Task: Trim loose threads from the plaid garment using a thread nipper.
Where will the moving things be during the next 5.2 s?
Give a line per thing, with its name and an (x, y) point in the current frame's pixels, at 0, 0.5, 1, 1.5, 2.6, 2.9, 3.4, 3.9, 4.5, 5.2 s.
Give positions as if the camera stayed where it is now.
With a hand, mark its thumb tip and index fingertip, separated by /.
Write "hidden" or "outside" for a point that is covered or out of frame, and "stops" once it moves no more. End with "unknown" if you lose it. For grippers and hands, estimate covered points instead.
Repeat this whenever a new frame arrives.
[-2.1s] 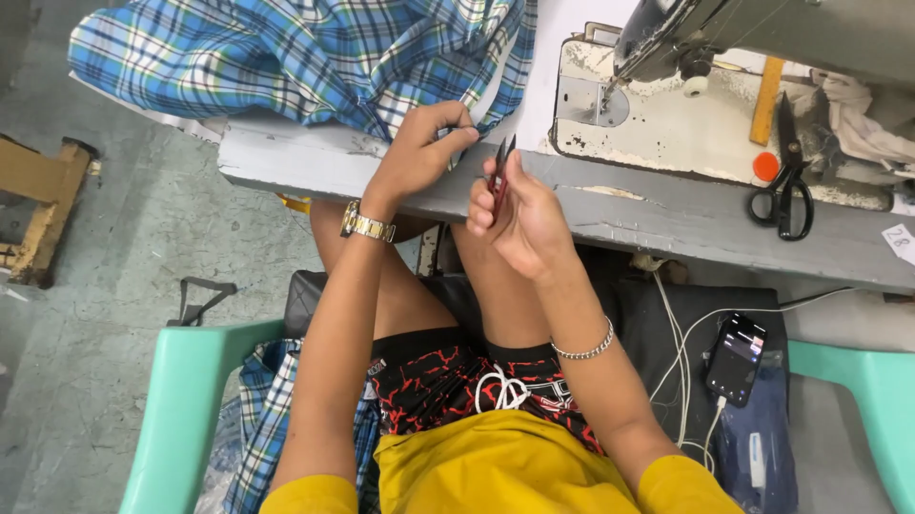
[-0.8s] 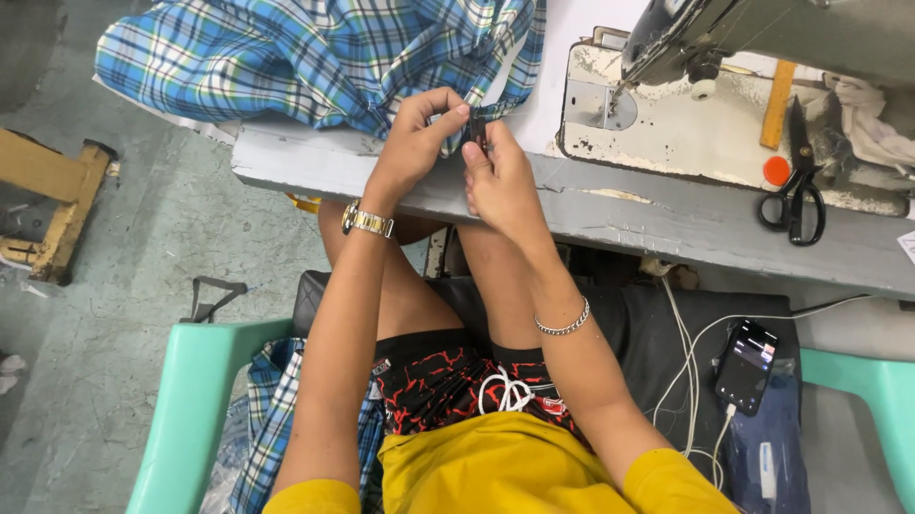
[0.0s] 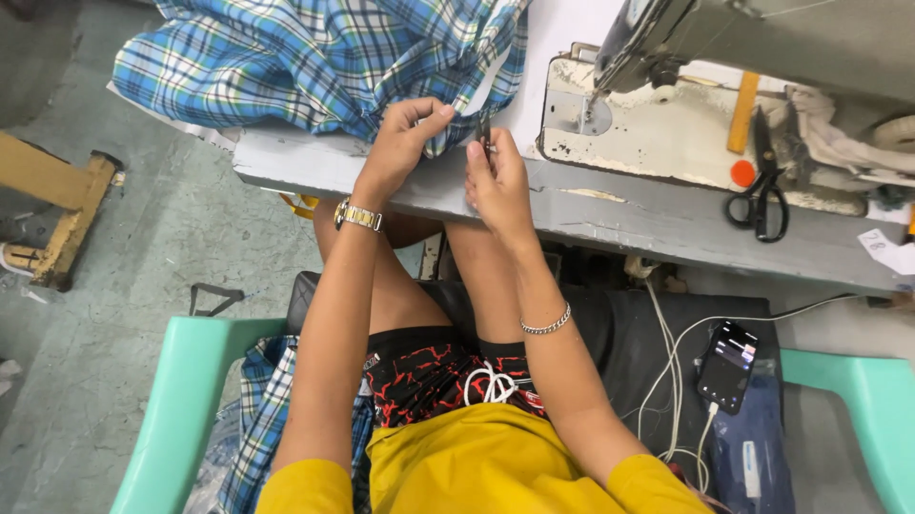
blue plaid garment: (329, 60) (324, 49) (246, 143) (292, 513) (308, 374) (335, 369) (344, 366) (340, 377) (353, 360) (352, 358)
red-handled thread nipper: (485, 137) (550, 182) (555, 224) hidden (565, 282) (554, 292) (569, 291) (512, 307) (525, 295) (527, 292)
left hand: (453, 104)/(428, 137) (448, 166)/(441, 155) (46, 201)/(63, 197) outside/(595, 484) (428, 265)/(429, 269) (475, 246)/(481, 240) (495, 258)/(492, 243) (491, 289)/(490, 268) (510, 290)/(506, 266) (511, 289)/(509, 267)
right hand: (471, 141)/(479, 158) (530, 193)/(533, 191) (528, 234)/(545, 245) (604, 396)/(607, 304) (514, 263)/(555, 279) (499, 283)/(541, 285) (581, 299)/(551, 302) (516, 318)/(498, 324) (531, 304)/(515, 313) (531, 302)/(515, 309)

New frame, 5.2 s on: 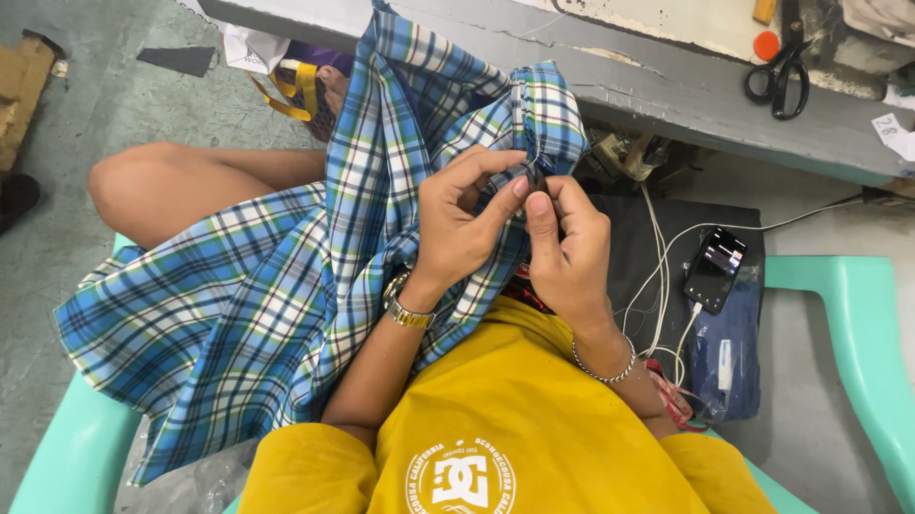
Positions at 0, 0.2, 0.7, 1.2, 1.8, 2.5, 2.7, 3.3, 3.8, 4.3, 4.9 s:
blue plaid garment: (340, 250) (340, 247) (338, 248) (338, 248) (338, 247) (336, 248) (336, 248) (337, 248) (339, 248) (342, 248) (364, 230)
red-handled thread nipper: (539, 186) (542, 187) (545, 186) (543, 185) (544, 186) (541, 185) (543, 190) (541, 199) (607, 229) (657, 221) (686, 249)
left hand: (522, 179)/(522, 153) (526, 183)/(527, 159) (530, 184)/(533, 170) (525, 182)/(528, 162) (525, 184)/(530, 172) (526, 185)/(526, 171) (527, 183)/(527, 162) (522, 182)/(522, 164) (559, 236)/(583, 235) (629, 215)/(624, 202) (653, 201)/(618, 200)
right hand: (544, 195)/(523, 207) (548, 193)/(524, 208) (555, 184)/(536, 221) (552, 189)/(530, 220) (551, 191)/(533, 225) (549, 189)/(537, 217) (551, 191)/(531, 221) (545, 204)/(531, 228) (571, 207)/(582, 215) (639, 232)/(633, 245) (643, 227)/(643, 235)

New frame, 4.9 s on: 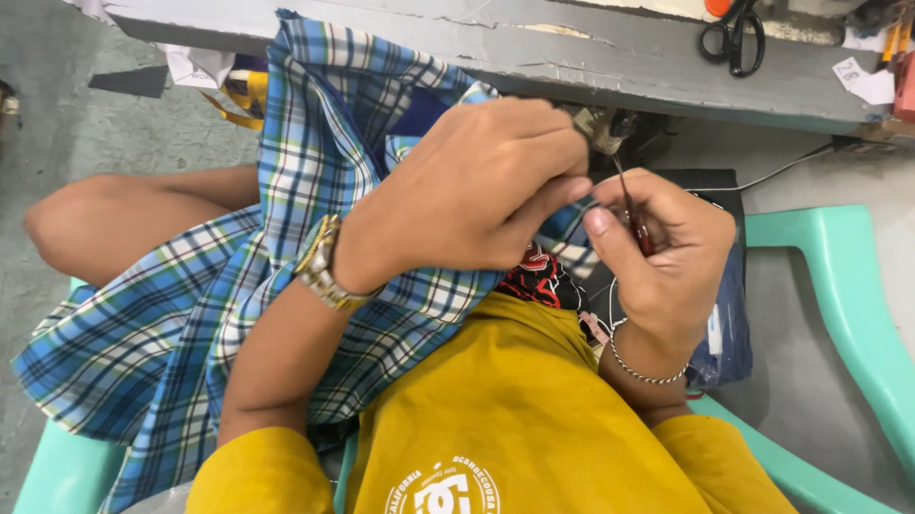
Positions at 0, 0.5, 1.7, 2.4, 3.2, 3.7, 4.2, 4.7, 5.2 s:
blue plaid garment: (300, 243) (287, 249) (314, 241) (296, 247) (262, 268) (282, 265) (438, 145) (432, 108) (418, 43)
red-handled thread nipper: (636, 223) (591, 227) (661, 226) (640, 199) (594, 162) (554, 119) outside (468, 129) (487, 75)
left hand: (588, 180)/(556, 182) (516, 240)/(514, 236) (574, 236)/(625, 181) (578, 238)/(610, 162) (458, 192)/(359, 62) (447, 173)/(436, 118) (519, 3)/outside (433, 16)/(422, 46) (417, 11)/(418, 38)
right hand: (592, 205)/(594, 213) (542, 208)/(541, 208) (621, 233)/(632, 215) (590, 213)/(602, 186) (549, 206)/(542, 159) (512, 135)/(536, 115) outside (479, 85)/(486, 116) (491, 78)/(499, 96)

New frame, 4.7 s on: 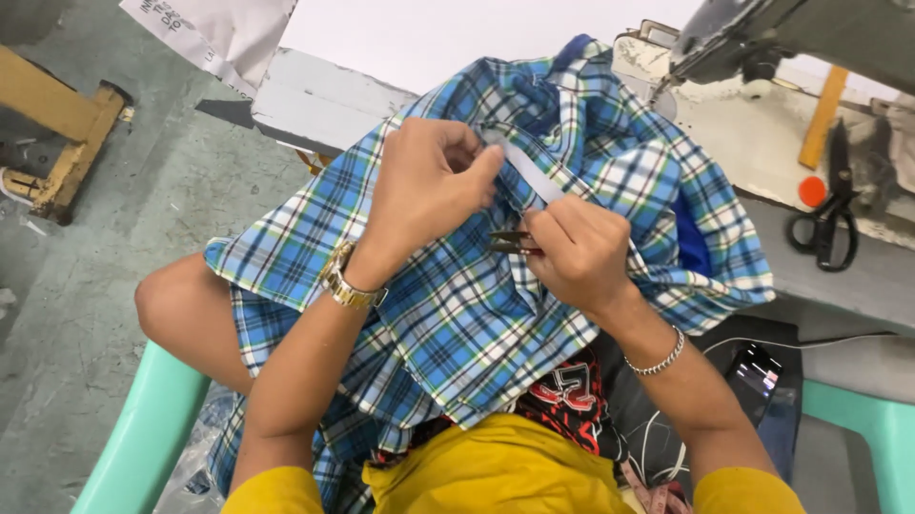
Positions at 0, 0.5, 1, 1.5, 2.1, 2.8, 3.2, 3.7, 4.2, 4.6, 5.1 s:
blue plaid garment: (493, 236) (494, 188) (474, 192) (468, 200) (464, 200) (464, 205) (458, 207) stops
red-handled thread nipper: (520, 244) (549, 211) (522, 190) (522, 200) (523, 203) (522, 202) (522, 204) (534, 201) stops
left hand: (511, 154)/(495, 174) (498, 150)/(494, 169) (493, 162)/(498, 184) (490, 172)/(500, 189) (490, 175)/(497, 192) (488, 174)/(495, 190) (487, 174)/(496, 191) (494, 178)/(502, 187) (488, 167)/(499, 174) stops
right hand: (539, 209)/(539, 235) (552, 221)/(556, 227) (510, 199)/(520, 209) (509, 202)/(519, 206) (510, 204)/(520, 209) (515, 204)/(519, 214) (515, 205)/(517, 216) (532, 207)/(527, 215) (531, 207)/(525, 214) (522, 203)/(522, 209) (520, 204)/(523, 212)

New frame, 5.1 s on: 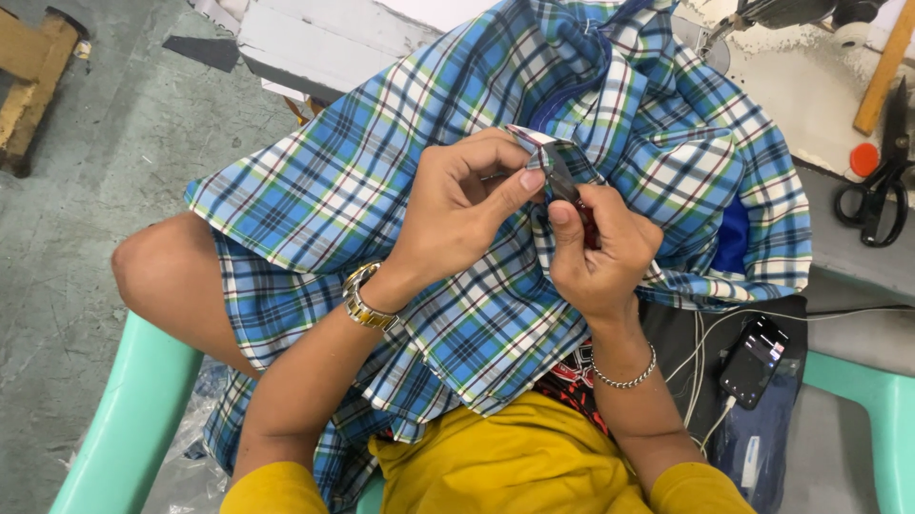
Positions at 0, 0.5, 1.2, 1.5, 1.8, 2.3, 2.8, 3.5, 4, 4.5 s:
blue plaid garment: (500, 208) (499, 208) (498, 207) (498, 208) (497, 209) (496, 210) (504, 210) (508, 212) (515, 212) (519, 213)
red-handled thread nipper: (572, 196) (578, 196) (572, 196) (579, 199) (574, 199) (582, 196) (602, 243) (584, 232) (593, 252) (591, 245)
left hand: (534, 168)/(543, 178) (542, 169)/(551, 184) (537, 176)/(542, 190) (537, 174)/(546, 186) (538, 175)/(547, 187) (545, 170)/(553, 179) (544, 166)/(542, 178) (556, 180)/(547, 160) (565, 198)/(570, 197) (574, 206)/(581, 196)
right hand: (563, 199)/(562, 206) (576, 205)/(567, 209) (563, 201)/(563, 211) (574, 206)/(571, 209) (565, 201)/(562, 208) (578, 208)/(571, 212) (591, 231)/(571, 245) (576, 220)/(555, 233) (587, 241)/(562, 249) (588, 235)/(562, 246)

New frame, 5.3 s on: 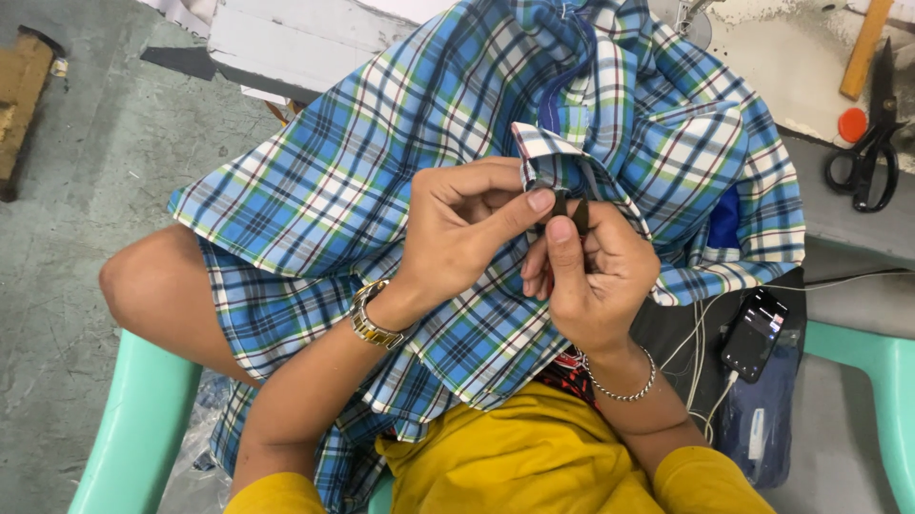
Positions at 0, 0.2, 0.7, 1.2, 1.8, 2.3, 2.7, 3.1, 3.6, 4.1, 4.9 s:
blue plaid garment: (490, 204) (490, 203) (486, 204) (487, 203) (487, 203) (487, 204) (486, 203) (486, 204) (486, 204) (488, 215) (456, 217)
red-handled thread nipper: (569, 224) (573, 224) (569, 225) (580, 232) (570, 230) (570, 229) (569, 227) (571, 231) (578, 229) (609, 235) (595, 189)
left hand: (542, 198)/(550, 189) (541, 202)/(548, 191) (542, 205)/(549, 193) (532, 185)/(544, 175) (542, 197)/(548, 191) (542, 197)/(547, 192) (543, 198)/(549, 193) (543, 201)/(549, 196) (546, 203)/(550, 200) (536, 187)/(536, 194) (529, 149)/(536, 158)
right hand: (565, 215)/(538, 227) (568, 217)/(545, 226) (595, 209)/(547, 255) (581, 223)/(534, 233) (564, 218)/(532, 265) (565, 219)/(535, 268) (564, 218)/(535, 266) (563, 219)/(534, 273) (572, 218)/(537, 268) (558, 195)/(561, 191) (568, 157)/(559, 161)

